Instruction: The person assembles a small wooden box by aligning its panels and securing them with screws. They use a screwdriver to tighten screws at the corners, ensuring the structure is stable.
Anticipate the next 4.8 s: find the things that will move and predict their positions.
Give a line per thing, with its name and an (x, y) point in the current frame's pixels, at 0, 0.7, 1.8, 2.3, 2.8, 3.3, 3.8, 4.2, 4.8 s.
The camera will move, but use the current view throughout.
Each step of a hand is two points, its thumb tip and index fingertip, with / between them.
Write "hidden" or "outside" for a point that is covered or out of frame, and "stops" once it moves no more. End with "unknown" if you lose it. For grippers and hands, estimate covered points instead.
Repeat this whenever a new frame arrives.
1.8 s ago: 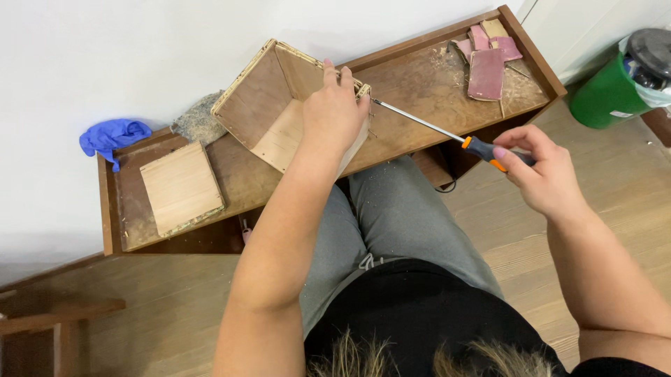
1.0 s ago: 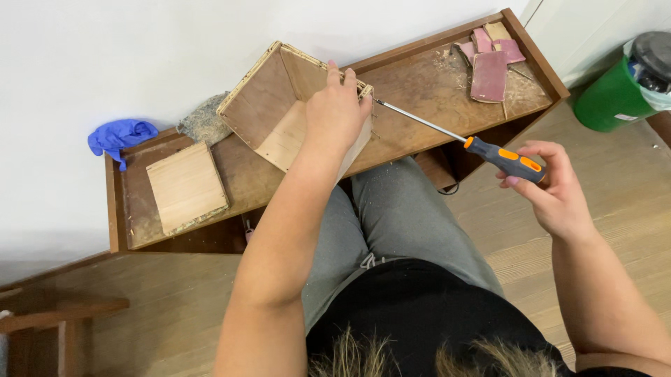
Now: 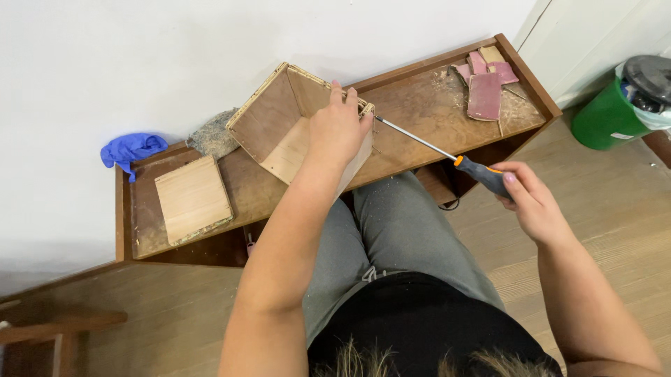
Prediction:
right hand: (506, 175)/(500, 178) (497, 192)/(512, 162) (497, 186)/(512, 158) (487, 186)/(496, 160) (486, 176)/(482, 166) (492, 165)/(473, 172) (486, 197)/(485, 177) (481, 190)/(482, 175) (480, 188)/(484, 182)

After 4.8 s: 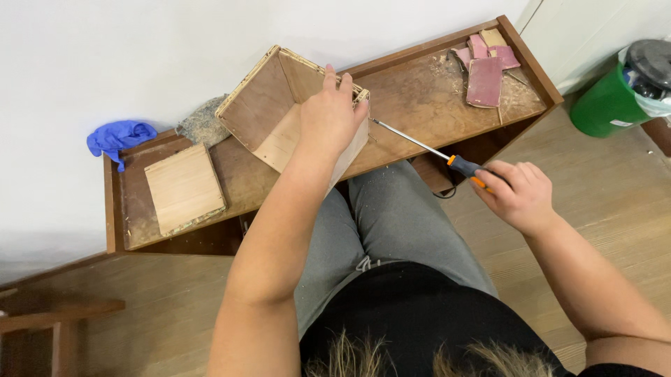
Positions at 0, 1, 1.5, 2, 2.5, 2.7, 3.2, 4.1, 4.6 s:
screwdriver with grey and orange handle: (458, 163) (461, 150) (462, 147) (459, 143) (458, 150) (454, 154) (453, 157) (452, 179) (451, 175)
right hand: (476, 178)/(479, 171) (483, 176)/(492, 152) (483, 175)/(499, 150) (485, 175)/(494, 150) (474, 173)/(482, 155) (471, 167)/(479, 155) (463, 168)/(472, 152) (465, 191)/(467, 176) (461, 185)/(468, 171)

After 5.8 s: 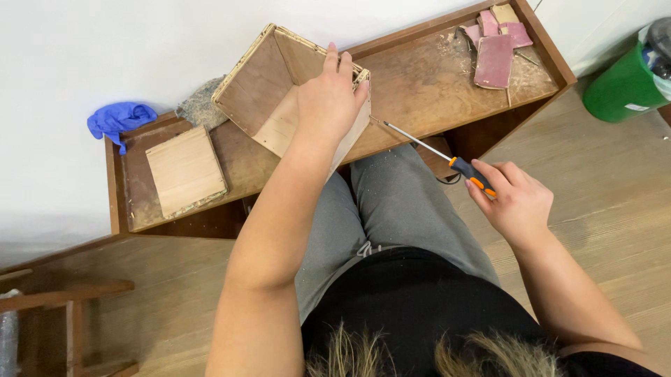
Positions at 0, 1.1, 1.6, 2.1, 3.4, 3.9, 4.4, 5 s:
screwdriver with grey and orange handle: (459, 165) (453, 170) (454, 167) (460, 161) (456, 167) (454, 165) (454, 164) (442, 174)
right hand: (471, 174)/(475, 162) (466, 179)/(463, 171) (465, 177)/(471, 165) (470, 174)/(477, 162) (468, 178)/(473, 166) (466, 178)/(471, 166) (467, 173)/(472, 163) (470, 173)/(459, 180)

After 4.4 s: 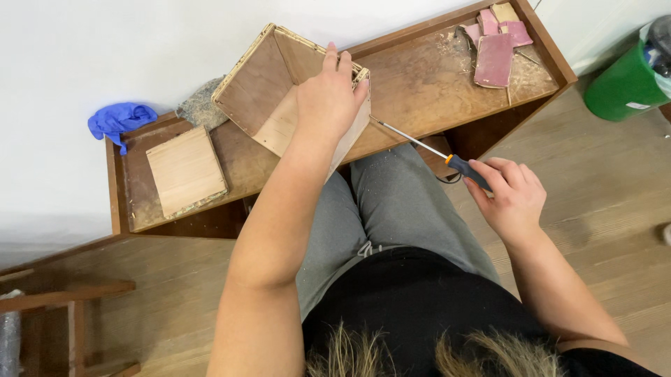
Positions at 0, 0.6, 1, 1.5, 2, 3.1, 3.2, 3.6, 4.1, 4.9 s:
screwdriver with grey and orange handle: (455, 162) (443, 173) (445, 170) (449, 164) (452, 159) (446, 162) (445, 164) (452, 153) stops
right hand: (469, 172)/(474, 161) (472, 172)/(460, 179) (469, 181)/(463, 180) (468, 186)/(470, 171) (471, 183)/(478, 165) (476, 162)/(463, 174) (475, 164)/(463, 166) (478, 165)/(477, 156) (469, 177)/(474, 158) (467, 173)/(477, 159)

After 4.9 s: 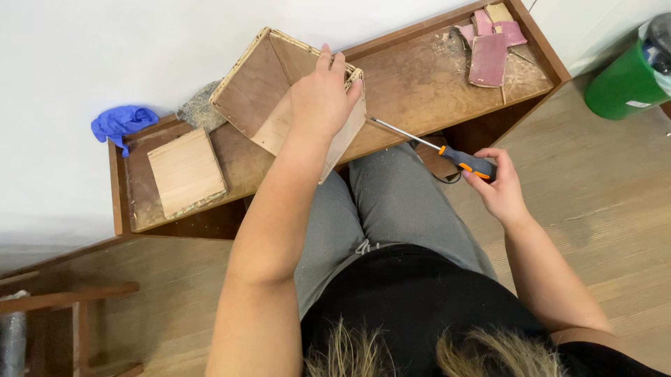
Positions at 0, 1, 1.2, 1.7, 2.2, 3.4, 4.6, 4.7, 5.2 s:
right hand: (466, 174)/(475, 160) (465, 173)/(466, 169) (471, 162)/(459, 186) (476, 168)/(465, 170) (476, 168)/(466, 169) (471, 180)/(472, 164) (463, 180)/(469, 157) (468, 170)/(469, 166) (472, 162)/(468, 172)

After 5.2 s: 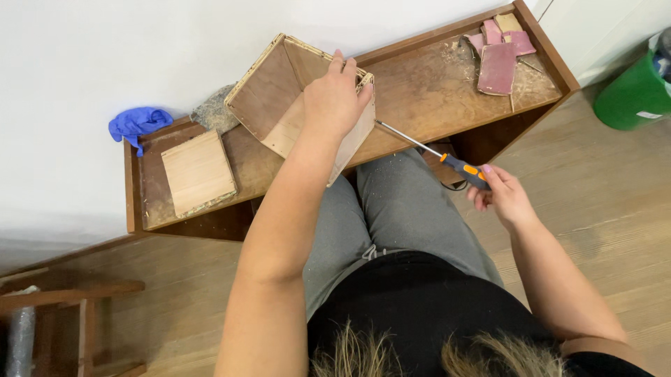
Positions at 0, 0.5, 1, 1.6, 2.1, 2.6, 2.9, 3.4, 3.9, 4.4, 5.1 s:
screwdriver with grey and orange handle: (450, 160) (447, 163) (446, 165) (428, 158) (454, 162) (449, 163) (448, 165) (448, 162) (450, 157) stops
right hand: (481, 168)/(477, 177) (483, 163)/(468, 175) (469, 165)/(470, 180) (451, 169)/(441, 181) (465, 176)/(465, 162) (457, 175)/(462, 160) (459, 182)/(467, 168) (464, 159)/(456, 166) (463, 160)/(461, 159) (458, 159)/(467, 148) (459, 152)/(454, 165)

